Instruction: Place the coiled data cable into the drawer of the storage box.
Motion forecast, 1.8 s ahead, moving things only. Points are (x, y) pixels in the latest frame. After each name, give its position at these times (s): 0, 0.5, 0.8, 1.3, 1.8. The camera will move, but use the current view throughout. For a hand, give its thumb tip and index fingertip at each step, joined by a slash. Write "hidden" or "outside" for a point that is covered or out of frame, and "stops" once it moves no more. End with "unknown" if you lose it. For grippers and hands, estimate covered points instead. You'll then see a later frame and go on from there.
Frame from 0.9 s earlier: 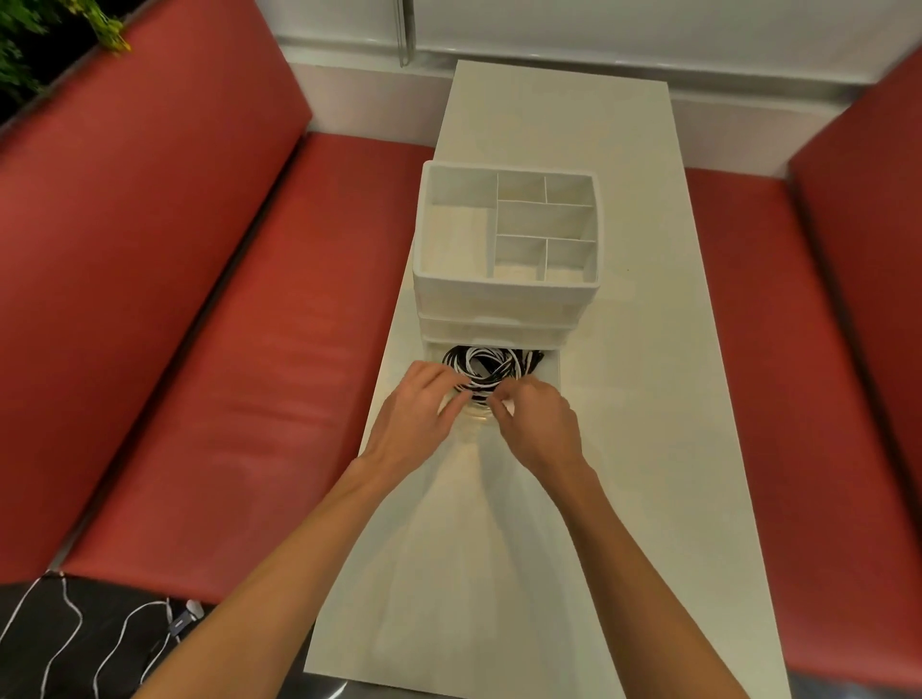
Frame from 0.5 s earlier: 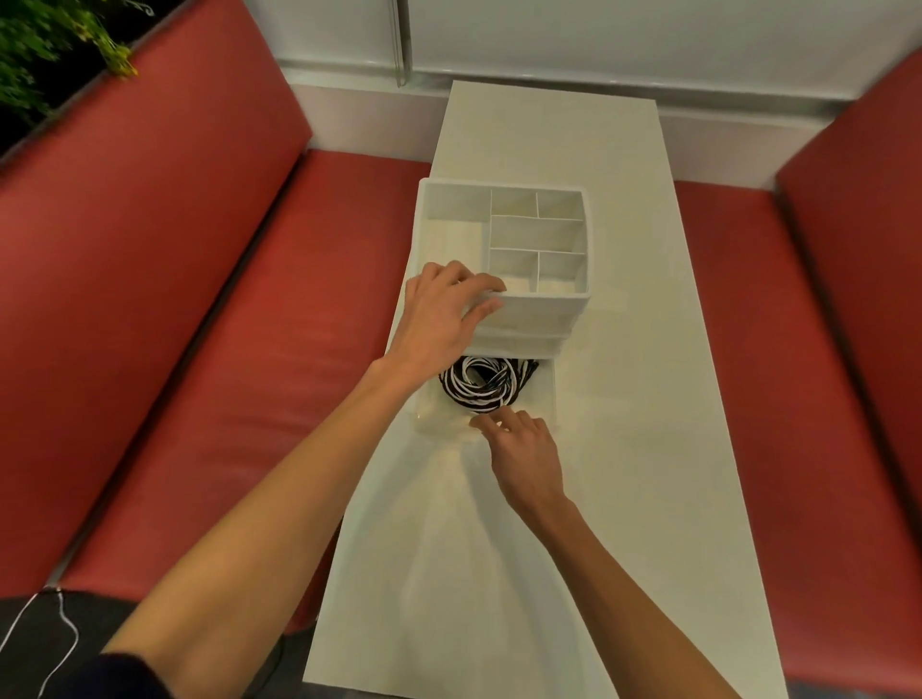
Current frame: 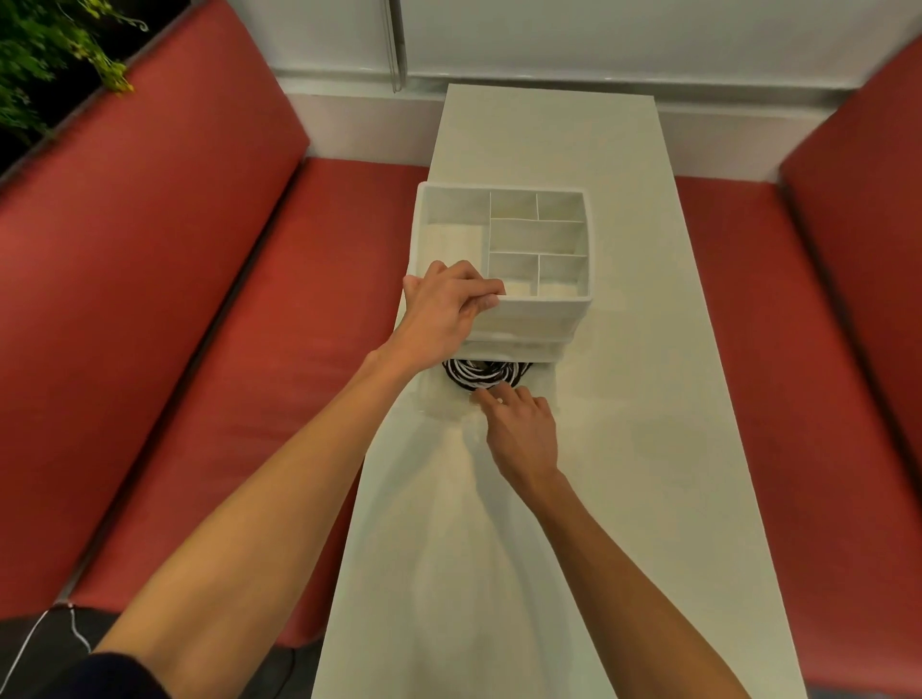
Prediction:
translucent plastic drawer: (486, 386) (485, 370) (490, 374) (487, 375) (483, 367)
left hand: (492, 293)/(504, 289) (492, 291)/(503, 286) (463, 286)/(471, 265) (438, 385)/(421, 345) (436, 373)/(424, 348)
right hand: (506, 423)/(482, 401) (497, 382)/(487, 368) (531, 388)/(569, 374) (524, 391)/(558, 343) (531, 380)/(557, 348)

